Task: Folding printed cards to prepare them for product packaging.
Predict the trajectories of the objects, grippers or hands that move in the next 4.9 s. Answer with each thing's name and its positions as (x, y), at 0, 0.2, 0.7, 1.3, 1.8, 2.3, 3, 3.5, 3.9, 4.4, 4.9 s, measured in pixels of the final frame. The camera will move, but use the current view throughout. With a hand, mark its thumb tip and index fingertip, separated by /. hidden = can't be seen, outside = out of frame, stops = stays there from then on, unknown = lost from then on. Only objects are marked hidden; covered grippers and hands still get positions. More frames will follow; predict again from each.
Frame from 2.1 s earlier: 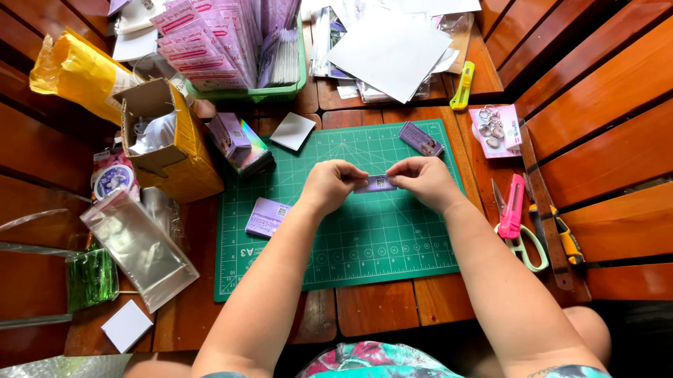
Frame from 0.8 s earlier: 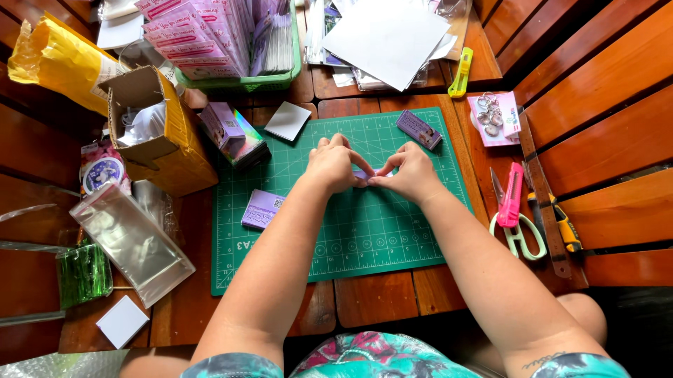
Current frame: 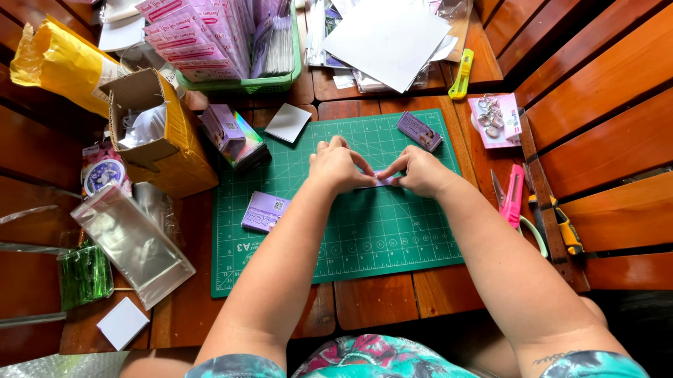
purple printed card: (379, 181) (383, 178) (372, 180) (375, 178) (356, 148) (386, 132) (418, 130) stops
purple printed card: (266, 212) (266, 212) (266, 212) (266, 212) (266, 212) (268, 212) (271, 213) (341, 164) (363, 162) stops
left hand: (378, 184)/(372, 175) (383, 182)/(372, 176) (359, 190)/(355, 167) (360, 172)/(352, 178) (337, 154)/(340, 166) (305, 164)/(298, 173) (267, 206)/(253, 197) (326, 150)/(324, 150) (359, 169)/(356, 154) (357, 162)/(353, 150) (354, 161)/(351, 152)
right hand: (389, 184)/(381, 175) (388, 183)/(382, 175) (389, 184)/(379, 176) (381, 192)/(378, 172) (386, 155)/(386, 153) (392, 131)/(392, 129) (420, 129)/(430, 112) (354, 166)/(352, 168) (372, 168)/(368, 153) (371, 164)/(374, 148) (364, 165)/(368, 152)

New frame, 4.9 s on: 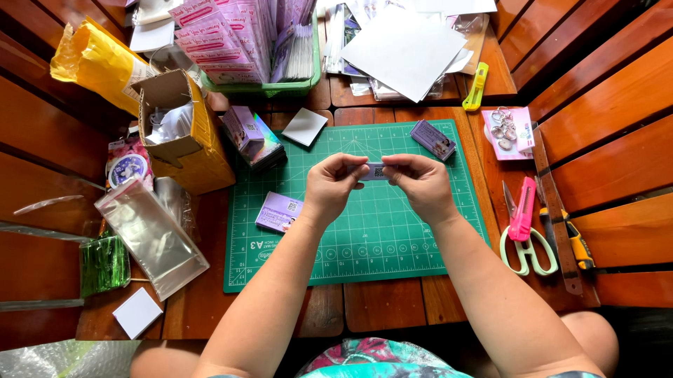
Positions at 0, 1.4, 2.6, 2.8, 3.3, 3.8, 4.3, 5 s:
purple printed card: (375, 171) (380, 177) (377, 188) (377, 187) (378, 187) (384, 188) (379, 188) (386, 178)
left hand: (369, 167)/(366, 158) (370, 171)/(369, 165) (380, 189)/(382, 180) (377, 193)/(382, 179) (374, 195)/(380, 180) (381, 194)/(379, 182) (371, 197)/(366, 179) (377, 182)/(370, 186)
right hand: (379, 171)/(384, 158) (389, 174)/(389, 166) (386, 187)/(386, 179) (386, 189)/(386, 180) (384, 193)/(386, 182) (399, 193)/(388, 183) (400, 192)/(388, 182) (395, 188)/(394, 182)

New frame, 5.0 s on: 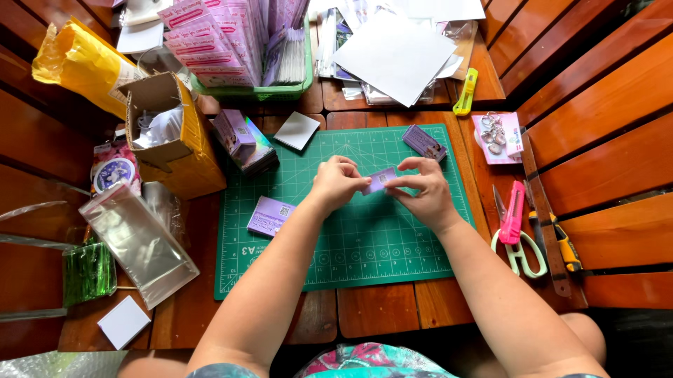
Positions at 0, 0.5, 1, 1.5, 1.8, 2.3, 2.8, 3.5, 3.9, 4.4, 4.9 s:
purple printed card: (380, 181) (431, 127) (422, 143) stops
purple printed card: (272, 216) (272, 216) (272, 216) (258, 222) (283, 193) (364, 168) (372, 169) (371, 175) (371, 176) (372, 175) (375, 188)
left hand: (370, 184)/(363, 188) (307, 195)/(297, 188) (287, 232)/(255, 206) (266, 224)/(244, 210) (286, 186)/(283, 180) (361, 169)/(358, 159) (366, 174)/(364, 173) (364, 172)/(365, 160) (359, 170)/(361, 161) (362, 168)/(360, 160) (364, 188)/(366, 178)
right hand: (387, 190)/(387, 184) (444, 131)/(444, 129) (433, 146)/(435, 138) (410, 154)/(411, 146) (367, 178)/(365, 169) (383, 170)/(377, 161) (384, 177)/(386, 169) (375, 174)/(382, 157) (379, 172)/(382, 160) (379, 173)/(381, 163) (384, 183)/(383, 175)

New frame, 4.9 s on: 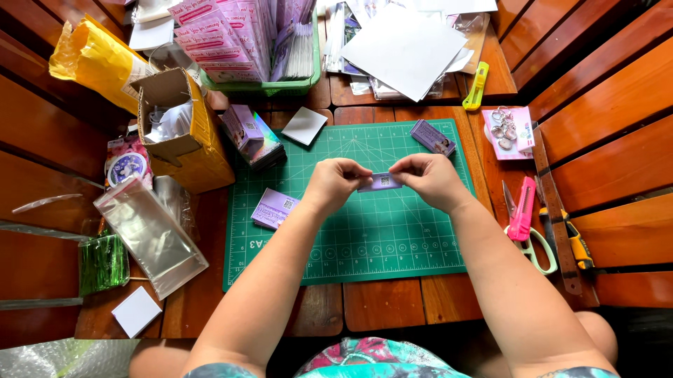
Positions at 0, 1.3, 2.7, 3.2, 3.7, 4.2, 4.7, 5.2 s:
purple printed card: (380, 182) (378, 187) (379, 188) (381, 181) (442, 123) (429, 137) stops
purple printed card: (276, 209) (276, 209) (276, 209) (276, 209) (276, 209) (276, 213) (278, 204) (282, 186)
left hand: (370, 183)/(373, 173) (372, 197)/(379, 181) (366, 197)/(360, 183) (370, 175)/(364, 184) (293, 213)/(255, 188) (285, 224)/(256, 199) (262, 193)/(258, 191) (269, 179)/(272, 175)
right hand: (391, 179)/(390, 170) (377, 192)/(384, 185) (397, 192)/(386, 183) (392, 187)/(391, 182) (453, 128)/(455, 124) (439, 140)/(443, 131) (386, 176)/(387, 174) (374, 180)/(373, 174)

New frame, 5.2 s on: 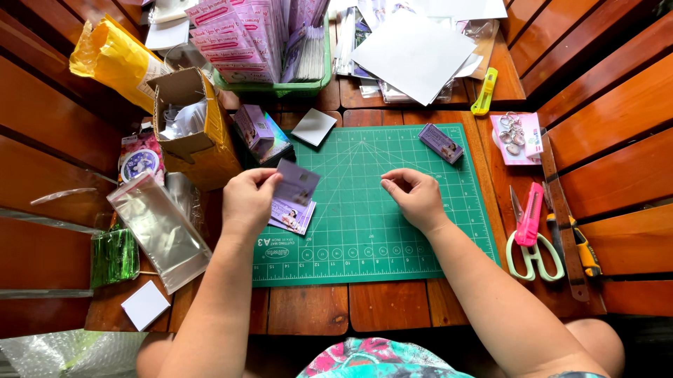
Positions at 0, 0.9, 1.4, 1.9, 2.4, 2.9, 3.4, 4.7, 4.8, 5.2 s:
purple printed card: (296, 183) (383, 161) (383, 168) (384, 170) (386, 171) (392, 181) (391, 183) (388, 184) (388, 183) (394, 184)
left hand: (279, 177)/(282, 173) (379, 169)/(374, 167) (380, 168)/(376, 157) (372, 169)/(374, 158) (372, 169)/(376, 158) (375, 181)/(384, 172) (382, 183)/(384, 177) (380, 192)/(387, 177) (380, 191)/(385, 177) (394, 189)/(386, 178)
right hand: (383, 181)/(382, 176) (394, 174)/(395, 166) (388, 168)/(392, 156) (389, 171)/(395, 152) (397, 169)/(398, 162) (403, 178)/(401, 170) (402, 180)/(397, 174) (403, 190)/(395, 177) stops

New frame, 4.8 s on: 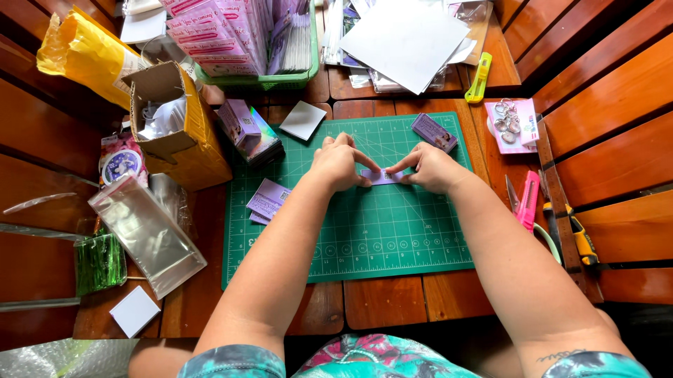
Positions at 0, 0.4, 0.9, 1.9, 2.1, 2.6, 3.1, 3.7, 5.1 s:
purple printed card: (381, 176) (387, 176) (381, 177) (438, 123) (432, 129) stops
purple printed card: (270, 198) (270, 198) (270, 198) (270, 198) (270, 198) (272, 202) (274, 190) (360, 165) (369, 168)
left hand: (373, 185)/(378, 169) (387, 182)/(379, 171) (368, 187)/(363, 170) (268, 183)/(289, 165) (237, 192)/(257, 174) (279, 210)/(254, 190) (266, 187)/(263, 184) (354, 174)/(359, 156) (359, 162)/(361, 154)
right hand: (400, 183)/(389, 171) (399, 182)/(389, 170) (400, 182)/(388, 171) (444, 123)/(446, 111) (440, 132)/(443, 124) (430, 135)/(436, 121) (379, 171)/(377, 156) (377, 171)/(371, 159) (375, 171)/(381, 150)

